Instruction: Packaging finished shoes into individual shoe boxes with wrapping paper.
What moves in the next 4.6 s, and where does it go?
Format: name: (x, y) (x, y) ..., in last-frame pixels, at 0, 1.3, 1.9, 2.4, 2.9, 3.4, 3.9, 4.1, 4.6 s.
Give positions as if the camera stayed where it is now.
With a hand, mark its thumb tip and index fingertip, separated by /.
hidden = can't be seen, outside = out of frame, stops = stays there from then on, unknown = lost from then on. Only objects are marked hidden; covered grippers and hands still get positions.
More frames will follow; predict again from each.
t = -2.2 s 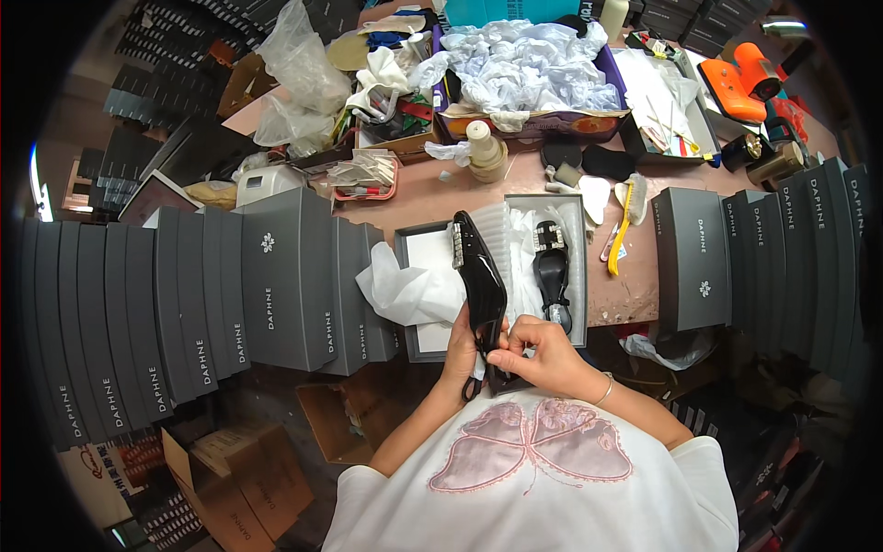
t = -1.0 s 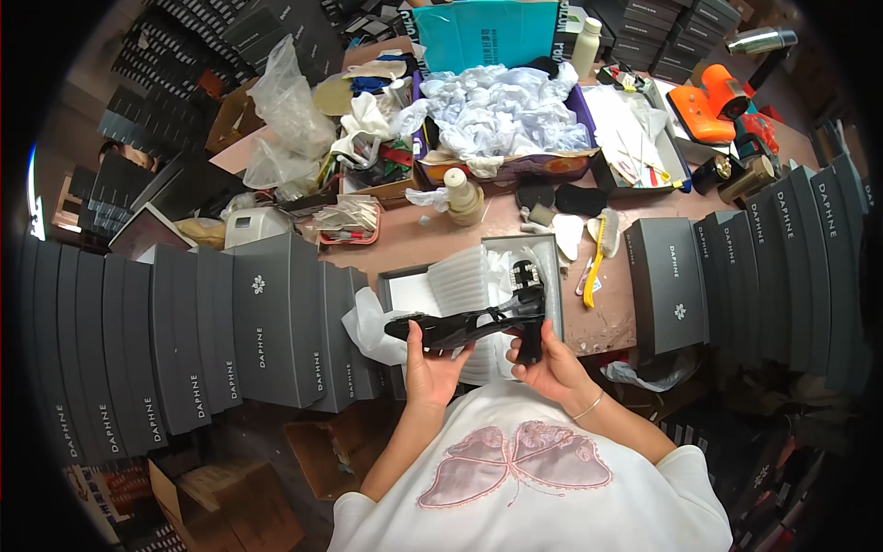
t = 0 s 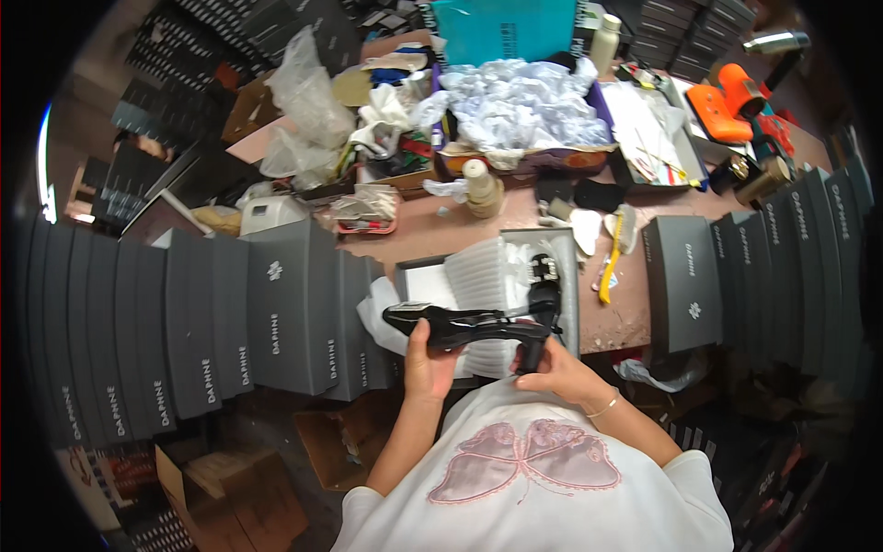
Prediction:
black heeled shoe with rhinestone buckle: (466, 327) (428, 302) stops
black heeled shoe with rhinestone buckle: (544, 293) (538, 302) (534, 284) (489, 279) (520, 289) (532, 301) stops
white wrapping paper sheet: hidden hidden hidden hidden hidden hidden hidden (509, 79) (510, 244)
left hand: (420, 321)/(436, 308) (512, 307)/(509, 291) (518, 348)/(507, 313) (468, 294)/(499, 292) (509, 321)/(501, 295) (476, 327)/(467, 311) (495, 340)/(488, 327) (501, 334)/(493, 321) (473, 216)/(468, 205)
right hand: (519, 381)/(517, 338) (579, 354)/(563, 311) (542, 354)/(546, 303) (516, 385)/(528, 328) (536, 350)/(549, 307) (560, 234)/(562, 213) (520, 79)/(518, 74) (503, 63)/(500, 59) (531, 226)/(533, 227)

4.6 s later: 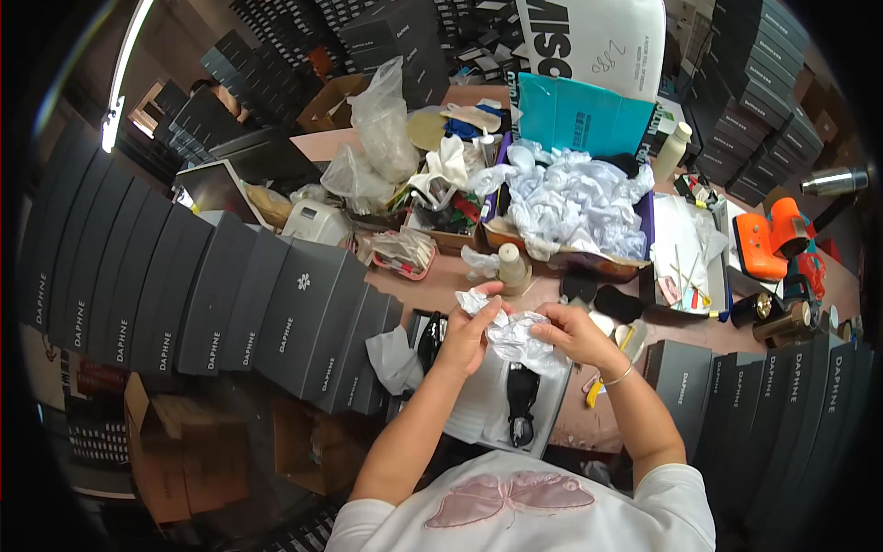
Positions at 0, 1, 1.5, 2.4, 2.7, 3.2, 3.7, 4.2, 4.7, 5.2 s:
black heeled shoe with rhinestone buckle: (430, 344) (430, 344) (430, 344) (430, 344) (430, 344) (430, 344) (430, 344) (432, 348) (484, 384) (501, 396)
white wrapping paper sheet: (513, 335) (446, 446) (480, 454) (483, 422) (495, 432) (501, 423) (487, 425) (548, 410) (500, 432) (476, 373)
left hand: (488, 303)/(489, 288) (399, 431)/(396, 404) (396, 442)/(386, 437) (386, 410)/(383, 403) (406, 424)/(413, 404) (405, 406)/(410, 399) (415, 412)/(433, 409) (444, 381)/(419, 359) (473, 435)/(457, 385) (460, 418)/(473, 418)
right hand: (537, 325)/(540, 326) (512, 465)/(521, 455) (581, 444)/(585, 434) (596, 396)/(593, 390) (578, 415)/(582, 401) (612, 408)/(614, 414) (530, 402)/(529, 376) (550, 398)/(553, 370) (485, 388)/(474, 384) (502, 404)/(498, 399)

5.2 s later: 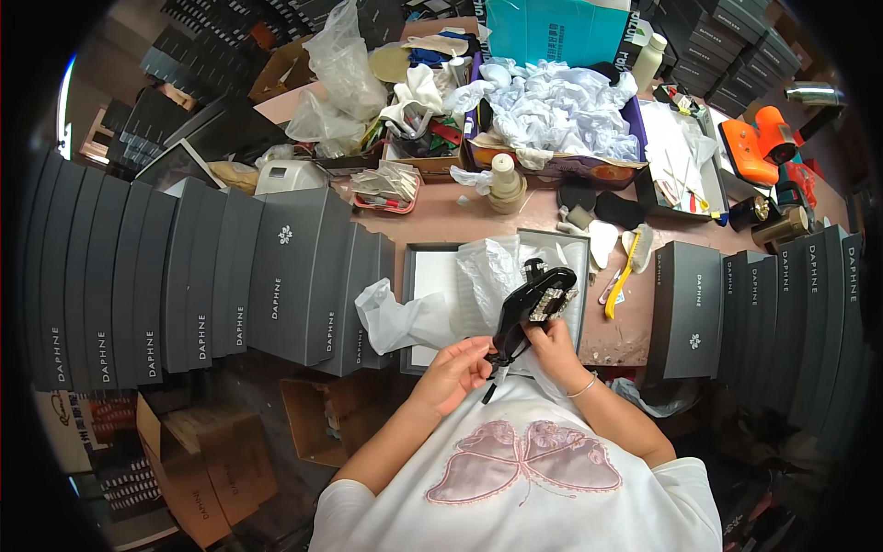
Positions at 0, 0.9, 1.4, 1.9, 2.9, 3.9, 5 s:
black heeled shoe with rhinestone buckle: (521, 316) (528, 322) (460, 331) (509, 343) (531, 384) (510, 368) (500, 355)
white wrapping paper sheet: (490, 297) (483, 309) (492, 378) (453, 330) (493, 314) (477, 330) (458, 314)
left hand: (484, 348)/(497, 345) (504, 378)/(506, 351) (451, 302)/(475, 296) (465, 329)/(490, 316) (513, 329)/(520, 318) (454, 317)/(463, 308) (478, 342)/(492, 322)
right hand: (523, 326)/(518, 321) (522, 329)/(517, 319) (470, 342)/(463, 321) (507, 364)/(504, 343) (554, 363)/(547, 332) (536, 345)/(534, 336) (539, 318)/(529, 318)

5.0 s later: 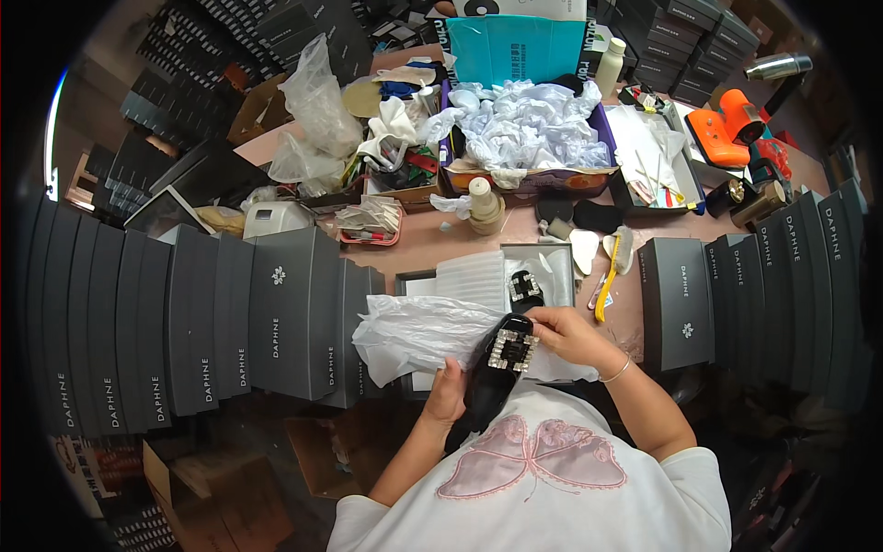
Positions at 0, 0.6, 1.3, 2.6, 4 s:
black heeled shoe with rhinestone buckle: (497, 370) (489, 367) (498, 378) (499, 390) (510, 376)
white wrapping paper sheet: (453, 335) (456, 334) (480, 326) (514, 340) (473, 337)
left hand: (474, 360)/(486, 340) (493, 367)/(491, 343) (498, 375)/(505, 349) (487, 365)/(504, 340) (459, 341)/(475, 327)
right hand: (531, 330)/(521, 331) (531, 320)/(523, 307) (483, 302)/(477, 298) (533, 338)/(537, 343) (517, 285)/(497, 261)

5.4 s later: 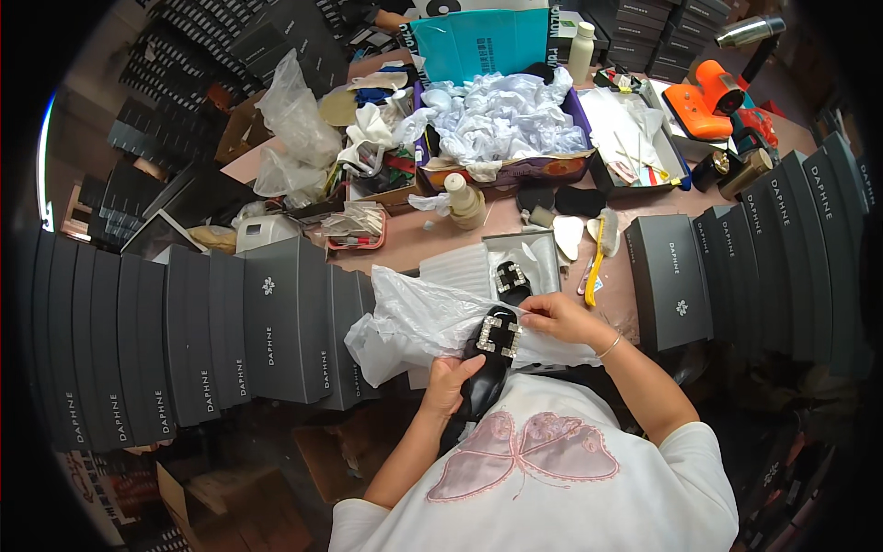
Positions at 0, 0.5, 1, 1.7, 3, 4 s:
black heeled shoe with rhinestone buckle: (486, 366) (493, 367) (473, 396) (470, 383) (488, 341) (468, 340)
white wrapping paper sheet: (448, 322) (459, 320) (495, 351) (498, 342) (472, 301) (443, 296)
left hand: (479, 356)/(480, 336) (492, 363)/(486, 331) (478, 365)/(484, 327) (477, 358)/(474, 321) (472, 317)/(463, 279) (452, 319)/(419, 279)
right hand: (524, 321)/(521, 319) (487, 323)/(464, 286) (515, 380)/(506, 367) (536, 324)/(536, 312) (492, 353)/(484, 342) (468, 316)/(456, 267)

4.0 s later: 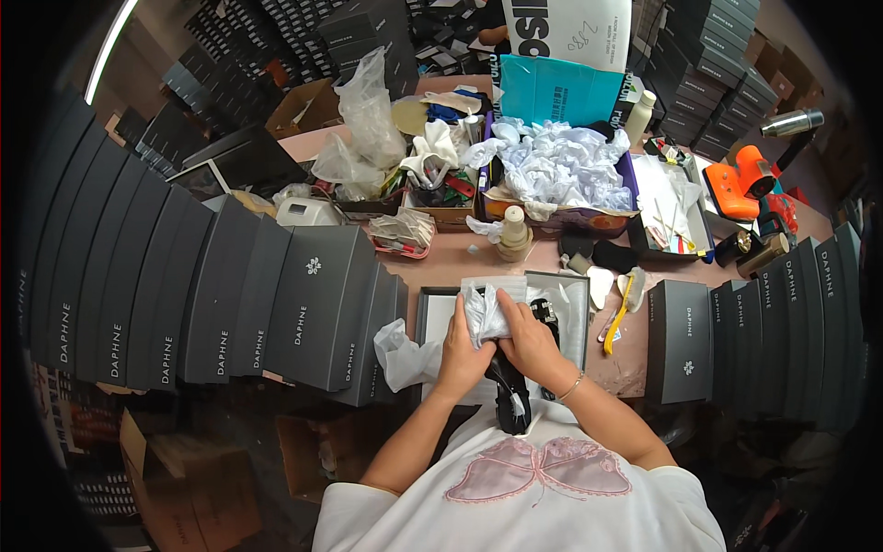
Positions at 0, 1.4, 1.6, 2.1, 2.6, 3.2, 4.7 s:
black heeled shoe with rhinestone buckle: (501, 362) (487, 362) (476, 364) (455, 363) (435, 360) stops
white wrapping paper sheet: (484, 316) (480, 318) (472, 318) (455, 321) (441, 329) stops
white wrapping paper sheet: hidden hidden hidden hidden hidden (568, 140) (530, 443)
left hand: (487, 340)/(464, 295) (467, 349)/(453, 312) (457, 342)/(447, 309) (446, 334)/(438, 304) (498, 332)/(495, 314) (583, 228)/(579, 196) (470, 460)/(468, 454)
right hand: (503, 339)/(504, 292) (495, 346)/(500, 295) (487, 351)/(493, 301) (458, 353)/(472, 310) (595, 191)/(606, 164) (583, 139)/(582, 135) (587, 413)/(586, 403)

